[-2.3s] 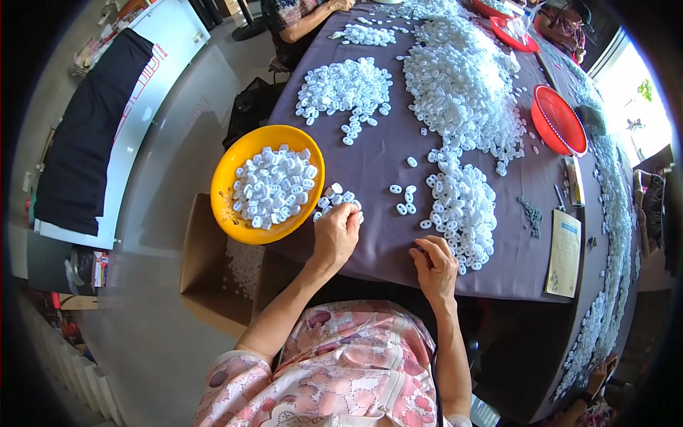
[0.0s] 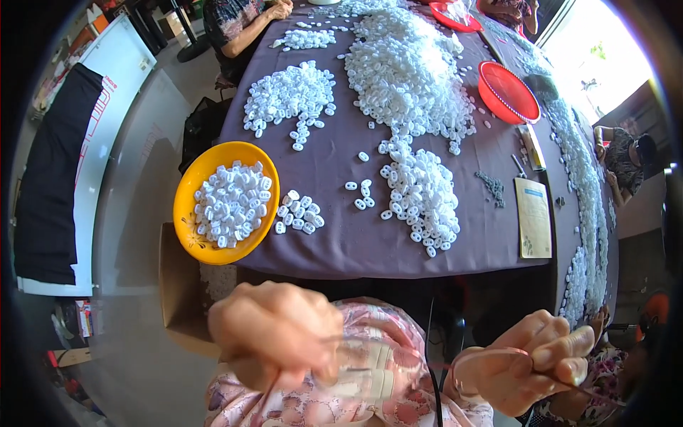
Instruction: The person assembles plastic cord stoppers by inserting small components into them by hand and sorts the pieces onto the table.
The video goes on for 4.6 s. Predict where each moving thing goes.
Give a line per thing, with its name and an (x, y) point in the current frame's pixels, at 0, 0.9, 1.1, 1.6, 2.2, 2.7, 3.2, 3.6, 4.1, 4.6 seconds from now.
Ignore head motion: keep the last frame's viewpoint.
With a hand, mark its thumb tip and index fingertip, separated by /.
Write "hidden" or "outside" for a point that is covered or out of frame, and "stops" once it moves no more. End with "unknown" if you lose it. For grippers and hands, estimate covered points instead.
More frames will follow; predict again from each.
thin-framed eyeglasses: (432, 374) (437, 411) hidden hidden hidden hidden hidden hidden hidden hidden
left hand: (274, 381)/(315, 360) outside/(286, 420) outside unknown
right hand: (543, 392)/(564, 370) (542, 422)/(577, 418) unknown

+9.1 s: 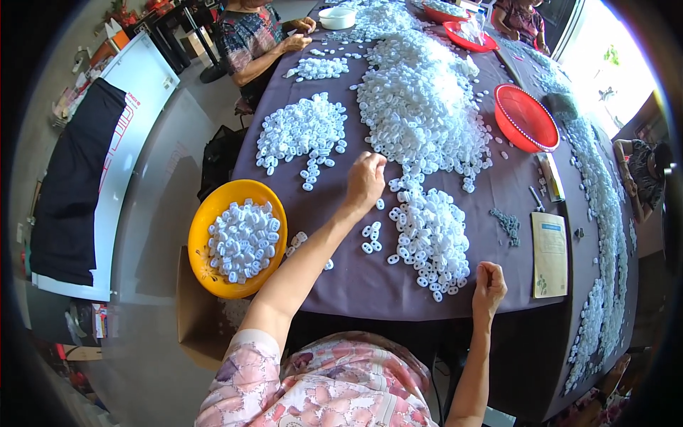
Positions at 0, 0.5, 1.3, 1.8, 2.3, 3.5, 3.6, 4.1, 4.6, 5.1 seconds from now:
white oval stopper housing: (393, 258) (393, 258) (393, 258) (393, 258) (393, 258) (393, 258) (393, 258) (391, 256) (396, 274) (403, 272)
small white stopper plunger: hidden hidden hidden hidden (405, 292) (394, 285) (390, 283) (377, 268) (388, 260) (391, 264)
small metal spring: hidden hidden (405, 280) (403, 288) (410, 296) hidden hidden (381, 267) (392, 259) (394, 262)
left hand: (381, 164)/(383, 162) (388, 172)/(379, 169) (406, 281)/(405, 282) (399, 295)/(404, 293) (401, 292)/(404, 291) (392, 284)/(396, 286) (388, 281)/(392, 282) (374, 267)/(377, 267) (383, 258)/(387, 259) (387, 263)/(390, 262)
right hand: (482, 266)/(483, 267) (482, 265)/(482, 266) (411, 285)/(412, 284) (407, 291)/(408, 290) (419, 296)/(416, 295) (400, 290)/(398, 289) (396, 287)/(394, 285) (397, 263)/(397, 256) (400, 280)/(400, 274) (403, 276)/(406, 269)

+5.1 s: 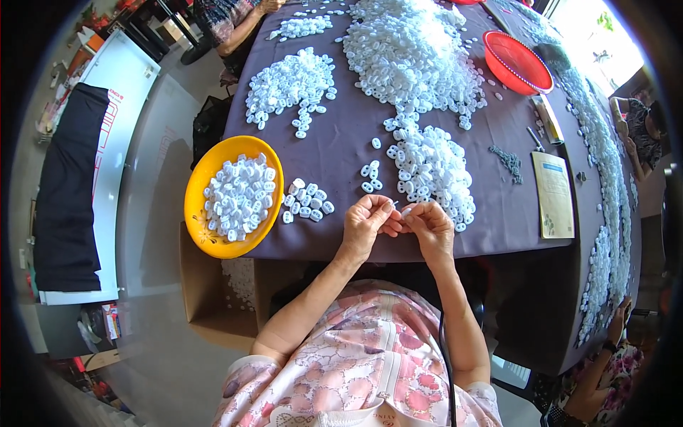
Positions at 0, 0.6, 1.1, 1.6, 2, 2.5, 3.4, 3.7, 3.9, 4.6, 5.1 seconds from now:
right hand: (407, 216)/(409, 209) (400, 226)/(398, 214) (411, 208)/(409, 203) (410, 204)/(409, 196) (411, 205)/(410, 197) (411, 206)/(412, 197) (395, 200)/(398, 203) (400, 211)/(399, 210) (409, 218)/(405, 214) (406, 219)/(406, 212) (404, 223)/(405, 216)

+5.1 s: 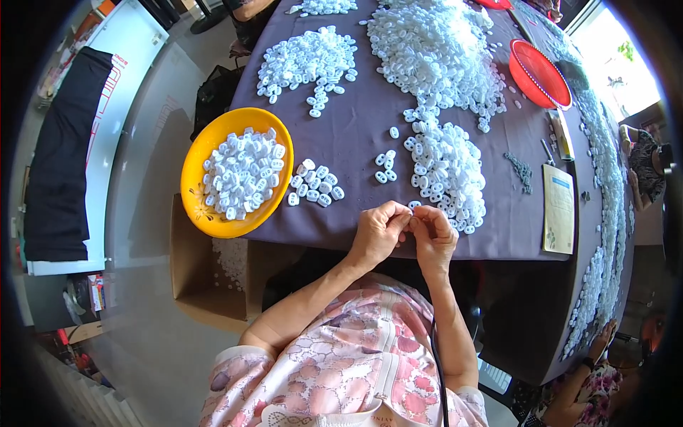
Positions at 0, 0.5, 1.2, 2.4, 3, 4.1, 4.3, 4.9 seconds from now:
white oval stopper housing: (412, 213) (413, 204) (422, 206) (421, 205) (419, 215) (415, 220) (413, 220) (370, 199)
left hand: (410, 213)/(410, 216) (403, 206)/(404, 210) (410, 209)/(409, 213) (412, 205)/(417, 206) (414, 207)/(415, 212) (411, 215)/(410, 223) (409, 215)/(410, 223) (365, 195)/(369, 201)
right hand: (413, 218)/(415, 211) (420, 208)/(416, 196) (425, 207)/(424, 200) (418, 215)/(422, 196) (415, 218)/(418, 202) (413, 227)/(414, 212) (412, 226)/(412, 213) (405, 222)/(411, 209)

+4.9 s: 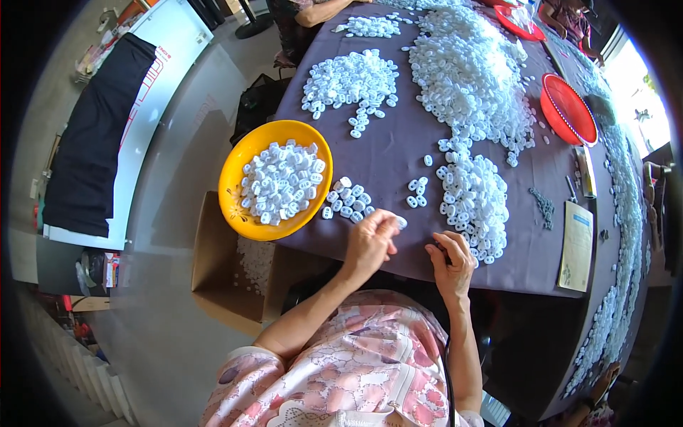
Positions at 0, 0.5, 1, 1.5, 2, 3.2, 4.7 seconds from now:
white oval stopper housing: (400, 222) (357, 204) hidden hidden hidden hidden hidden
left hand: (396, 218)/(399, 224) (364, 206)/(364, 213) (368, 202)/(369, 193) (357, 200)/(362, 193) (399, 208)/(404, 202) (422, 220)/(427, 214) (427, 240)/(429, 240)
right hand: (430, 248)/(437, 236) (432, 245)/(437, 238) (427, 248)/(431, 241) (536, 229)/(536, 228) (538, 230)/(538, 230) (532, 235)/(533, 236) (441, 246)/(440, 242)

